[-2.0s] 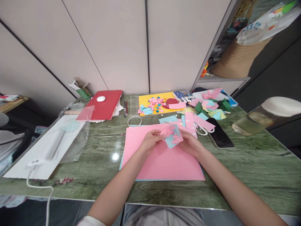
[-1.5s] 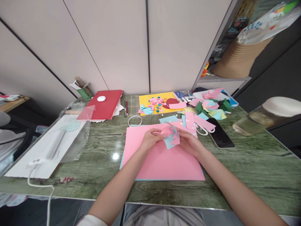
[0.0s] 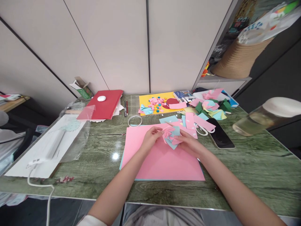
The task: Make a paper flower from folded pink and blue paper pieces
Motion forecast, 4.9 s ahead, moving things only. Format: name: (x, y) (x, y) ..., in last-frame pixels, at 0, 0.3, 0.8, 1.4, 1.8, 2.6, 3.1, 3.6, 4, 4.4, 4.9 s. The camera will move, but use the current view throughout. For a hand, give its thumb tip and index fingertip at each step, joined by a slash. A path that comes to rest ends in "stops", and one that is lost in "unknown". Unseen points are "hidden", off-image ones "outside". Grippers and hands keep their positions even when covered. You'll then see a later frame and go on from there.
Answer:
pink and blue paper flower: (172, 136) (169, 147) (170, 143) (165, 140) (167, 141) (167, 141) (166, 139) (165, 140) (166, 141) (168, 141) (169, 142)
thin wooden stick: (181, 130) (181, 130) (178, 130) (174, 131) stops
left hand: (165, 132)/(163, 131) (169, 139)/(169, 136) (167, 136)/(164, 137) (162, 133)/(164, 130) (163, 133)/(166, 129) (163, 133)/(166, 132) (163, 132)/(165, 132) (163, 132)/(164, 132) stops
right hand: (175, 137)/(171, 124) (170, 145)/(164, 141) (179, 132)/(179, 130) (180, 134)/(177, 133) (182, 133)/(181, 134) stops

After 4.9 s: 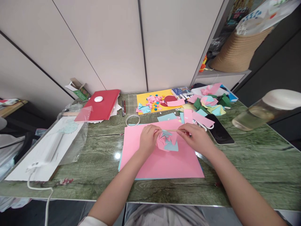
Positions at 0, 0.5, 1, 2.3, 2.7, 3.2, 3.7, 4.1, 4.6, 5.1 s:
pink and blue paper flower: (167, 141) (168, 141) (168, 141) (160, 136) (165, 133) (165, 131) (165, 133) stops
thin wooden stick: (173, 131) (173, 130) (173, 130) (177, 126) (181, 126) stops
right hand: (180, 132)/(180, 133) (180, 132)/(180, 133) (180, 132)/(180, 133) (178, 128)/(175, 124) (171, 133)/(168, 123) (173, 135)/(169, 123) stops

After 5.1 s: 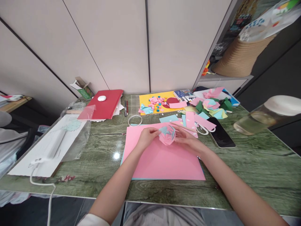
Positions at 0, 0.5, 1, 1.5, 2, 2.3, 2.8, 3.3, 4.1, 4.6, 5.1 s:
right hand: (174, 139)/(170, 125) (175, 139)/(170, 125) (174, 140)/(170, 126) (173, 140)/(169, 127) (174, 140)/(169, 127) (173, 141)/(169, 128) (173, 141)/(168, 128) (173, 141)/(168, 129) (173, 141)/(168, 131) (173, 142)/(168, 132) (175, 137)/(170, 127)

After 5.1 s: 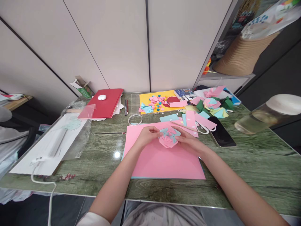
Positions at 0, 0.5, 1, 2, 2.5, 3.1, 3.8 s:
pink and blue paper flower: (169, 137) (169, 138) (169, 138) (168, 138) (164, 142) (166, 144) (166, 144)
thin wooden stick: (183, 127) (183, 127) (183, 127) (183, 127) (183, 127) (179, 129) (174, 133)
left hand: (164, 134)/(160, 134) (164, 135)/(159, 135) (164, 134)/(161, 134) (161, 129)/(159, 133) (163, 132)/(161, 129) (165, 135)/(166, 131) (166, 134)/(166, 131)
right hand: (175, 137)/(170, 127) (174, 138)/(169, 129) (173, 139)/(168, 129) (173, 139)/(168, 127) (175, 141)/(167, 134) (181, 130)/(180, 129) (177, 135)/(177, 135)

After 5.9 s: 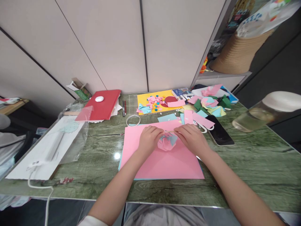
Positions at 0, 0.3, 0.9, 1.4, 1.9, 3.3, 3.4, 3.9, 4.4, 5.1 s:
thin wooden stick: (171, 132) (170, 132) (171, 133) (170, 133) (170, 132) (183, 125) (183, 125) (182, 135) stops
left hand: (164, 133)/(164, 133) (163, 133)/(164, 132) (163, 135)/(164, 134) (164, 135)/(164, 135) (164, 134)/(164, 135) (160, 131)/(162, 132) (159, 130)/(161, 131) (160, 129)/(162, 130) (160, 129)/(162, 131) (161, 134)/(155, 134)
right hand: (177, 134)/(175, 132) (177, 134)/(175, 132) (179, 134)/(175, 134) (178, 134)/(175, 134) (177, 134)/(174, 132) (183, 127)/(181, 126) (182, 127)/(181, 125) (173, 137)/(168, 128) (173, 138)/(168, 130) (173, 140)/(168, 133)

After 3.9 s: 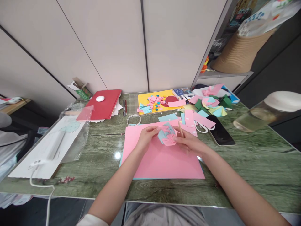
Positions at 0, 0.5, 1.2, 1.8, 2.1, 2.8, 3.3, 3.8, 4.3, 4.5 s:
left hand: (161, 128)/(162, 129) (160, 128)/(162, 131) (161, 134)/(156, 134) (161, 133)/(158, 133) (161, 133)/(160, 134) (160, 133)/(162, 134) (160, 133)/(163, 135) (160, 133)/(163, 137) (159, 130)/(160, 132) (162, 133)/(161, 131)
right hand: (173, 137)/(168, 128) (173, 137)/(169, 130) (173, 139)/(169, 133) stops

